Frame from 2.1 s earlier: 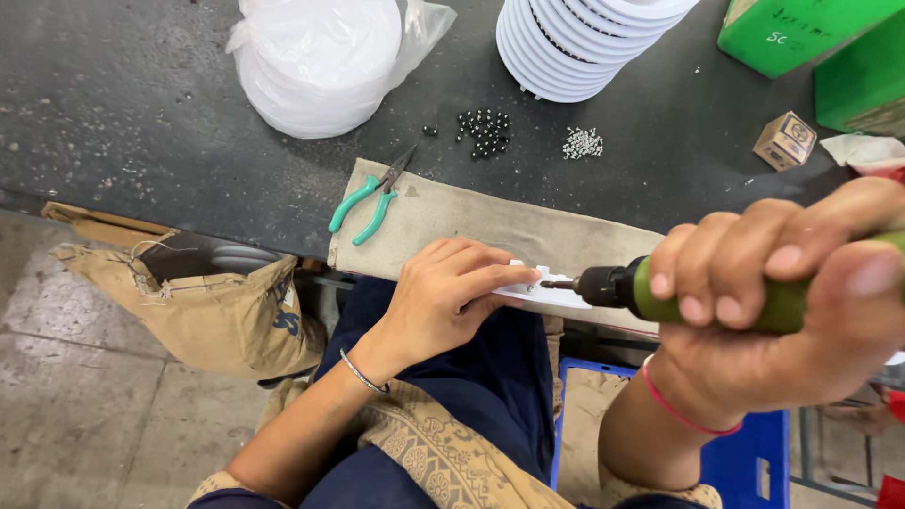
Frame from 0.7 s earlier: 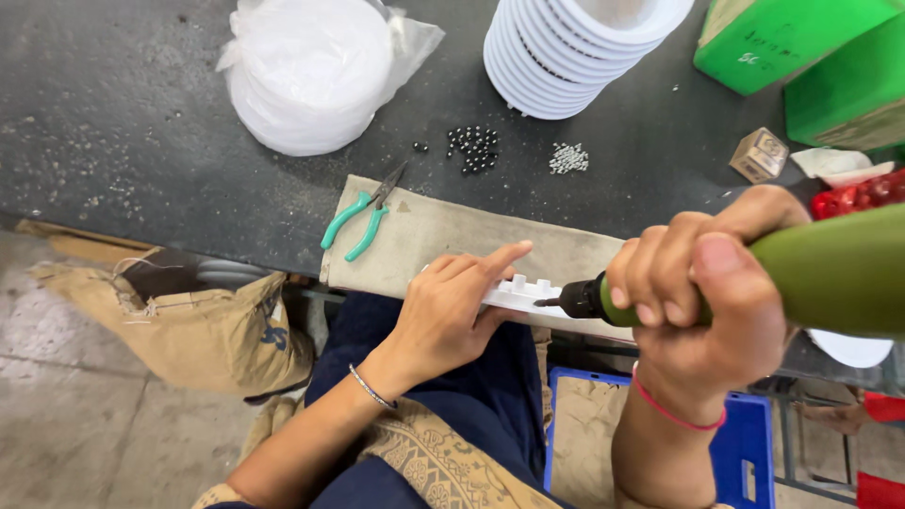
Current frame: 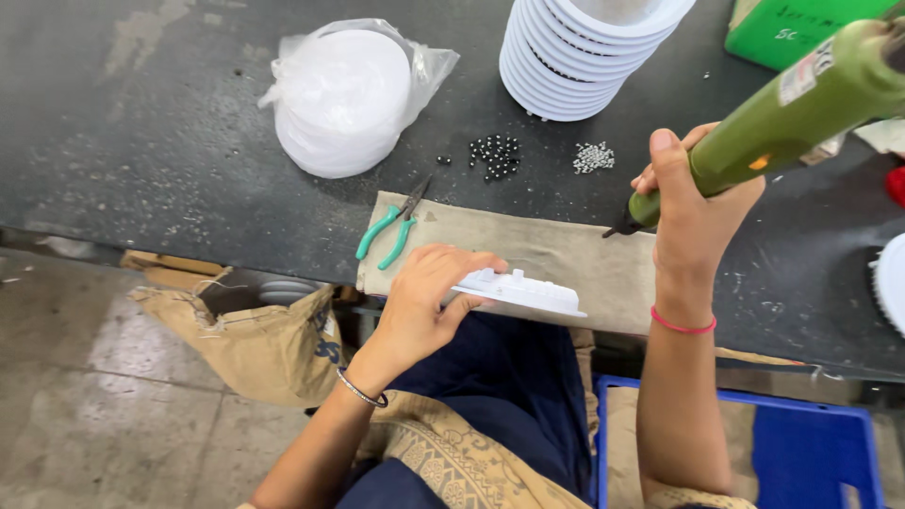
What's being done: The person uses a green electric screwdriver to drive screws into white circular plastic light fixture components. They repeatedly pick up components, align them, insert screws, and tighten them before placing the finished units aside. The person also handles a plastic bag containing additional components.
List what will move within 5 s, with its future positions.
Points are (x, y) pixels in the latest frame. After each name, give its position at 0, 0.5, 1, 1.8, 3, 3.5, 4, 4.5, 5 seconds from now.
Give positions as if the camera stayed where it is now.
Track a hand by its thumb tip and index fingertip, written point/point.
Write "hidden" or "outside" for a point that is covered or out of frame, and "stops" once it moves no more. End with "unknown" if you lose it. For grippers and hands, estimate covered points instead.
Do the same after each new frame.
green electric screwdriver: (771, 127) (763, 108) (730, 92) stops
white round light fixture with cover: (518, 293) (489, 269) (509, 284) outside outside stops
white round ribbed light housing: (615, 7) (615, 7) (615, 7) (615, 7) (615, 7) (539, 2) outside (446, 212) (478, 280)
left hand: (483, 302)/(494, 264) (449, 276)/(449, 241) (463, 291)/(467, 253) (496, 438)/(496, 438) (558, 24)/outside unknown
right hand: (661, 132)/(673, 157) (629, 142)/(638, 152) (621, 291)/(567, 306) outside (659, 233)/(672, 220) (641, 229)/(645, 222) (638, 225)/(641, 219) (491, 282)/(480, 271) (561, 273)/(540, 269)

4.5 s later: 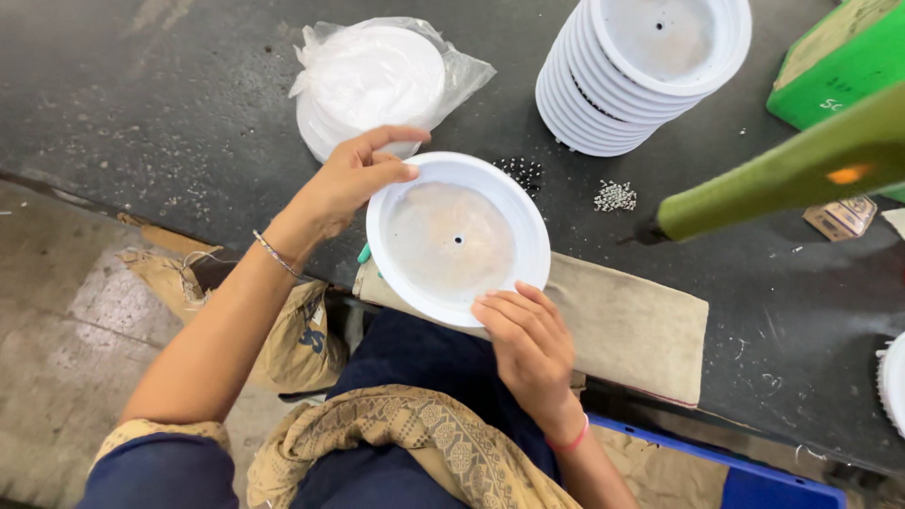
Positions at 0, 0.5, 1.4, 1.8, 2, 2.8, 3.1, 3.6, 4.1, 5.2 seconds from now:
green electric screwdriver: (813, 163) (813, 163) (813, 163) (757, 185) (696, 236) (689, 246) (677, 214) (713, 222) (680, 224) (824, 320)
white round ribbed light housing: (458, 239) (478, 306) (532, 295) (534, 294) (534, 290) (532, 288) (533, 287) (534, 291) stops
left hand: (408, 162)/(424, 149) (407, 242)/(400, 273) (509, 327)/(485, 237) (519, 371)/(495, 254) (520, 367)/(491, 249) (522, 367)/(490, 250) (523, 363)/(489, 247) (525, 367)/(490, 252) (525, 368)/(491, 252) (491, 243)/(485, 213)
right hand: (493, 319)/(484, 308) (564, 312)/(543, 303) (693, 262)/(728, 228) (699, 149)/(708, 173) (629, 204)/(636, 224) (627, 216)/(630, 232) (618, 198)/(623, 215) (640, 197)/(642, 214) (616, 202)/(618, 218) (769, 280)/(784, 292)

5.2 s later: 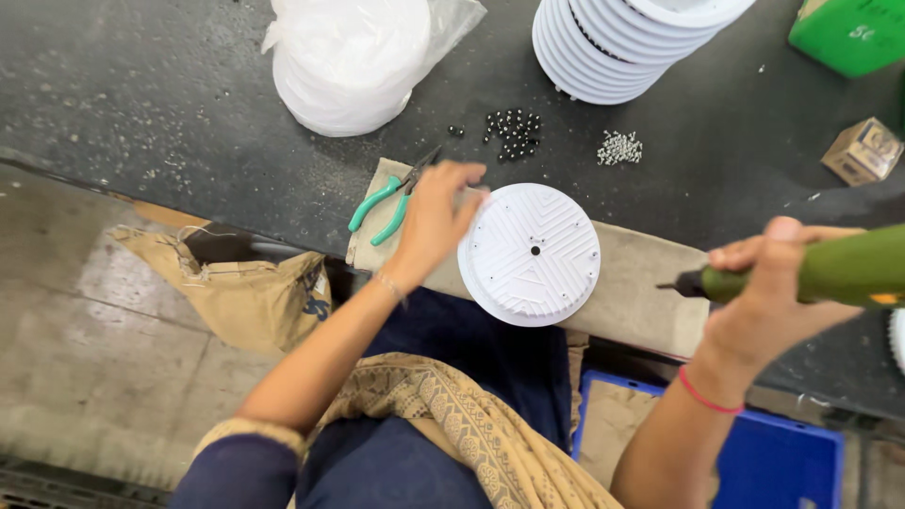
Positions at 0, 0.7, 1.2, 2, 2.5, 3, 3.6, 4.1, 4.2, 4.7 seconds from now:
green electric screwdriver: (834, 269) (839, 340) (830, 342) (825, 340) (811, 321) (720, 208) (680, 190) (665, 183) (659, 181) (671, 189)
left hand: (485, 202)/(478, 170) (496, 142)/(493, 138) (503, 148)/(505, 143) (509, 239)/(536, 236) (499, 259)/(536, 240) (502, 263)/(538, 237) (511, 264)/(537, 236) stops
right hand: (777, 229)/(793, 241) (765, 292)/(766, 316) (751, 293)/(756, 310) (740, 287)/(751, 307) (718, 271)/(728, 288) (635, 180)/(647, 194) (623, 169)/(633, 184) (617, 165)/(628, 178) (614, 164)/(626, 177) (624, 173)/(631, 187)

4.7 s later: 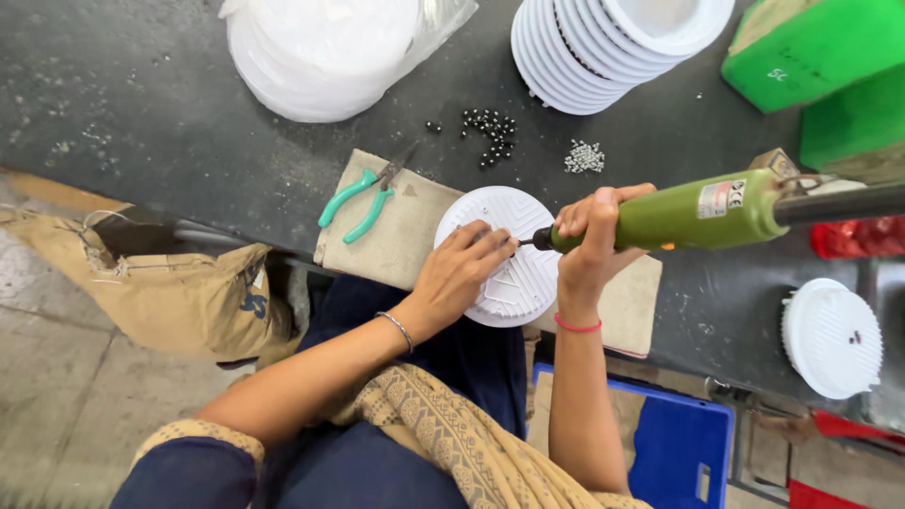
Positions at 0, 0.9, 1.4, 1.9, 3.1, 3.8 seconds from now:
green electric screwdriver: (672, 216) (668, 225) (655, 201) (700, 228) (797, 167) (797, 167)
white round ribbed light housing: (502, 256) (505, 256) (505, 255) (501, 258) (496, 264) (520, 248)
left hand: (486, 266)/(511, 242) (474, 251)/(486, 198) (473, 250)/(480, 196) (451, 277)/(443, 244) (428, 306)/(449, 295) (450, 261)/(466, 256)
right hand: (606, 189)/(610, 203) (612, 191)/(616, 203) (601, 185)/(605, 198) (647, 221)/(622, 197) (570, 264)/(556, 244) (582, 260)/(584, 247)

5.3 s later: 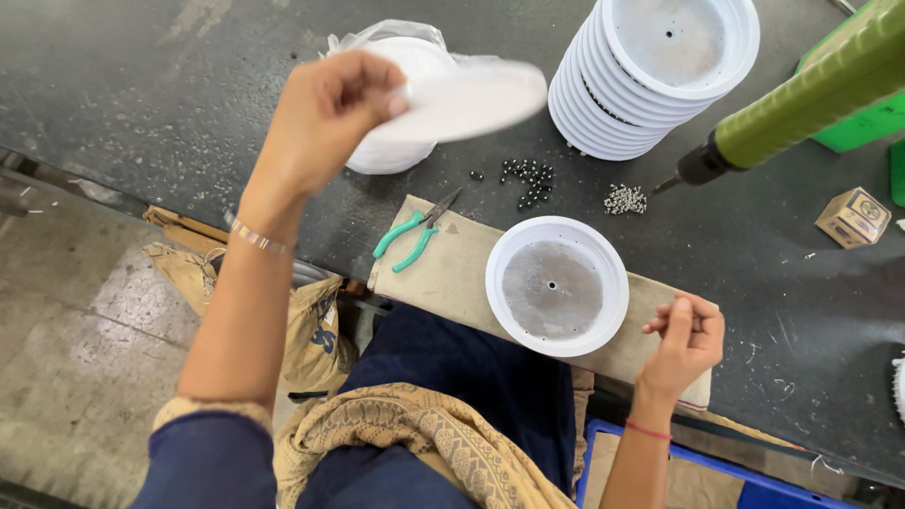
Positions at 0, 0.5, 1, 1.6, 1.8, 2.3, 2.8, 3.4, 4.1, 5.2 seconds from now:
white translucent diffuser disc: (452, 103) (471, 258) (478, 268) (488, 274) (503, 291) (544, 315) (540, 315) (557, 287) stops
left hand: (397, 109)/(395, 93) (406, 249)/(419, 233) (403, 259)/(420, 236) (411, 253)/(416, 227) (419, 267)/(429, 243) (464, 296)/(488, 264) (472, 304)/(484, 267) (504, 292)/(502, 257) (502, 291)/(501, 253) (507, 293)/(502, 286)
right hand: (677, 299)/(674, 295) (528, 285)/(538, 266) (541, 297)/(558, 277) (545, 310)/(550, 296) (555, 324)/(563, 309) (590, 365)/(606, 342) (597, 359)/(612, 341) (609, 318)/(622, 301) (606, 317)/(622, 298) (587, 337)/(596, 325)

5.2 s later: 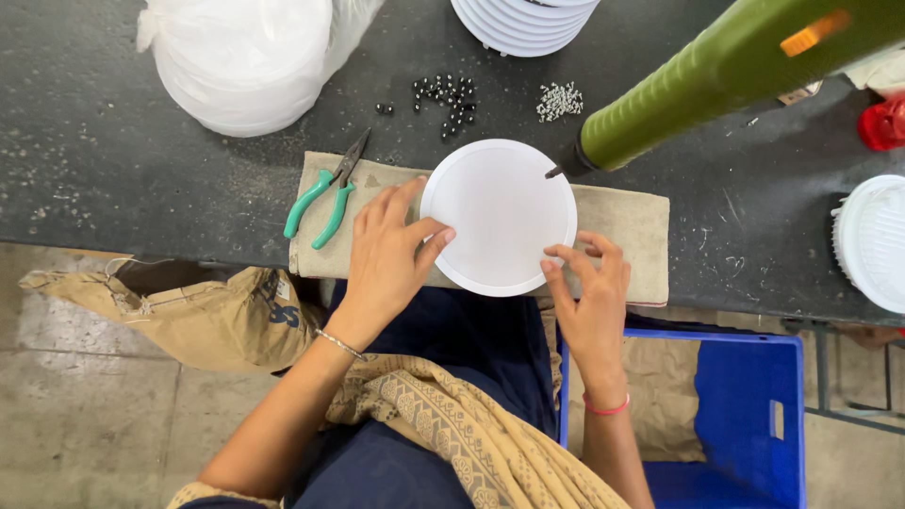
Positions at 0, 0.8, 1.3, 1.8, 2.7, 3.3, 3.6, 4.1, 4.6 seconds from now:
white round ribbed light housing: (498, 218) (489, 246) (473, 245) (457, 274) (451, 275) stops
white translucent diffuser disc: (498, 216) (490, 244) (476, 258) hidden hidden hidden hidden hidden hidden
left hand: (452, 239)/(445, 232) (479, 205)/(434, 179) (452, 263)/(452, 221) (446, 299)/(463, 277) (442, 306)/(454, 288) (449, 310)/(457, 290) (440, 308)/(454, 290) (423, 301)/(453, 287) (410, 301)/(453, 287)
right hand: (544, 265)/(551, 250) (566, 286)/(559, 261) (504, 265)/(521, 216) (487, 296)/(490, 269) (486, 305)/(486, 278) stops

